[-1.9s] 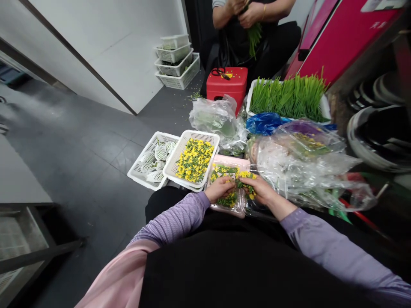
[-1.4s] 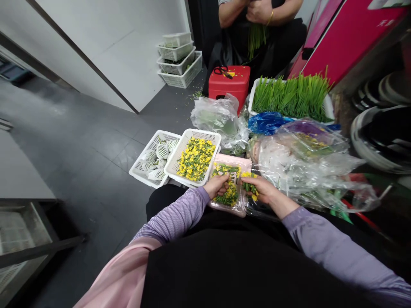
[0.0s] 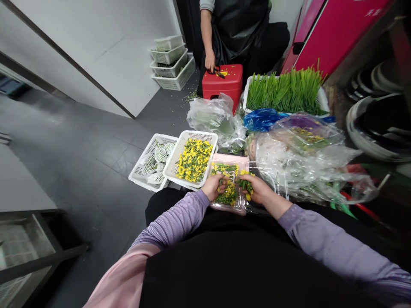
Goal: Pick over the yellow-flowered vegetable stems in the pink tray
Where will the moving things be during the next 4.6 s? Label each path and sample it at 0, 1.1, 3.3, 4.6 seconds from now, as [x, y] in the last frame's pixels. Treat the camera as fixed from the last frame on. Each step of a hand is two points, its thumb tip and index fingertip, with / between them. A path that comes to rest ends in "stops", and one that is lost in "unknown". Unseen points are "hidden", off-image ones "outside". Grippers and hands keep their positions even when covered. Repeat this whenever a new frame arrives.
bunch of yellow-flowered stems: hidden [241, 180] hidden [225, 188]
left hand: [227, 175]/[229, 180] [229, 183]/[228, 187] [225, 220]/[224, 219] [224, 192]/[226, 196]

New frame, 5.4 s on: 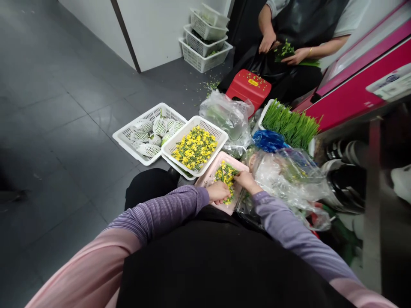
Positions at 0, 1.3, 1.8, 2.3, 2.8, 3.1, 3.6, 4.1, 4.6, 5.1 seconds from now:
bunch of yellow-flowered stems: [231, 175] [236, 183] [248, 203] [244, 178] [229, 177] [227, 178] [242, 180] [241, 181] [244, 183] [241, 183]
left hand: [231, 194]/[231, 198] [239, 189]/[235, 191] [226, 192]/[222, 193] [230, 199]/[226, 197] [228, 200]/[225, 200] [227, 199]/[224, 200] [239, 183]/[239, 186] [242, 179]/[243, 185] [244, 180]/[245, 185] [243, 186]/[238, 189]
right hand: [234, 178]/[237, 179] [236, 192]/[235, 179] [246, 191]/[244, 191] [243, 180]/[240, 180] [233, 180]/[233, 178] [231, 183]/[231, 180] [243, 184]/[247, 187] [239, 186]/[242, 189] [242, 188]/[244, 192] [241, 185]/[242, 185]

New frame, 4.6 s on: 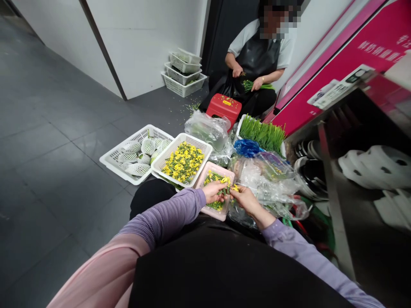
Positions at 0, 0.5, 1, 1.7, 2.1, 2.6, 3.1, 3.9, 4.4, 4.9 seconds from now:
left hand: [229, 183]/[231, 187] [229, 187]/[226, 191] [228, 185]/[225, 189] [228, 190]/[223, 194] [228, 189]/[225, 193] [229, 185]/[226, 187] [228, 188]/[228, 189] [224, 186]/[223, 188] [222, 187]/[226, 185] [224, 184]/[228, 186]
right hand: [229, 189]/[231, 193] [227, 186]/[228, 187] [227, 181]/[230, 181] [227, 183]/[228, 183] [229, 181]/[230, 184] [231, 182]/[232, 183] [231, 183]/[233, 187] [231, 183]/[232, 184] [229, 188]/[227, 186] [218, 192]/[219, 190]

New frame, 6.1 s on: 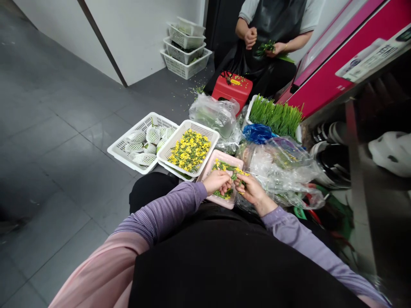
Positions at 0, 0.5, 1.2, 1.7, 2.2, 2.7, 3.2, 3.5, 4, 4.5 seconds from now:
bunch of yellow-flowered stems: [240, 177] [239, 175] [239, 192] [237, 193] [243, 195] [247, 192] [243, 193] [247, 178] [228, 176] [235, 186]
left hand: [233, 179]/[232, 184] [234, 182]/[233, 187] [231, 172]/[230, 177] [235, 184]/[233, 187] [239, 188]/[239, 189] [239, 178]/[237, 180] [238, 168]/[234, 171] [227, 180]/[224, 183] [223, 182]/[222, 185] [230, 187]/[231, 190]
right hand: [236, 176]/[239, 180] [237, 176]/[240, 180] [238, 195]/[234, 192] [237, 198]/[232, 194] [245, 199]/[239, 196] [251, 192]/[247, 193] [239, 194]/[236, 196] [243, 180]/[243, 180] [230, 179]/[229, 178] [234, 192]/[233, 191]

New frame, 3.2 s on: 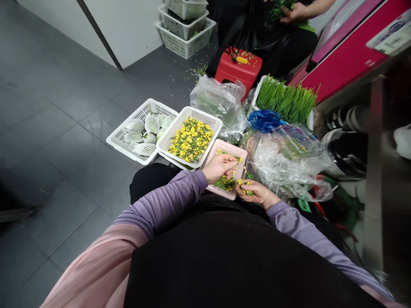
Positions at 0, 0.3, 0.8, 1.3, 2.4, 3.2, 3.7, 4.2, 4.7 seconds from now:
bunch of yellow-flowered stems: [245, 186] [250, 170] [229, 168] [236, 178] [236, 167] [246, 175] [244, 172] stops
left hand: [240, 161]/[236, 164] [228, 172]/[225, 176] [224, 174]/[223, 177] [232, 180]/[232, 183] [228, 175]/[227, 178] [234, 168]/[233, 170] [241, 175]/[234, 179] [238, 171]/[237, 172] [238, 175]/[237, 173]
right hand: [241, 188]/[237, 189] [246, 172]/[245, 172] [232, 170]/[230, 169] [236, 185]/[234, 183] [234, 169]/[236, 170] [247, 176]/[244, 175] [243, 176]/[239, 171] [246, 173]/[242, 170] [245, 172]/[242, 169]

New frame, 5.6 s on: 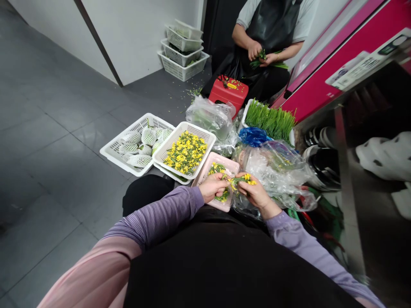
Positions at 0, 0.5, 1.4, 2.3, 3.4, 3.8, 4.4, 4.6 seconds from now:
bunch of yellow-flowered stems: [241, 181] [241, 180] [231, 185] [234, 180] [225, 177] [234, 179] [234, 186] [230, 180]
left hand: [234, 182]/[230, 181] [229, 178]/[228, 177] [230, 183]/[227, 186] [226, 184]/[228, 182] [217, 178]/[221, 175] [222, 182]/[223, 183] [225, 180]/[227, 184] [212, 168]/[216, 168]
right hand: [239, 183]/[237, 178] [235, 185]/[232, 182] [229, 190]/[232, 189] [228, 180]/[229, 182] [227, 182]/[228, 181] [227, 180]/[227, 177] [229, 179]/[230, 181] [227, 177]/[227, 177]

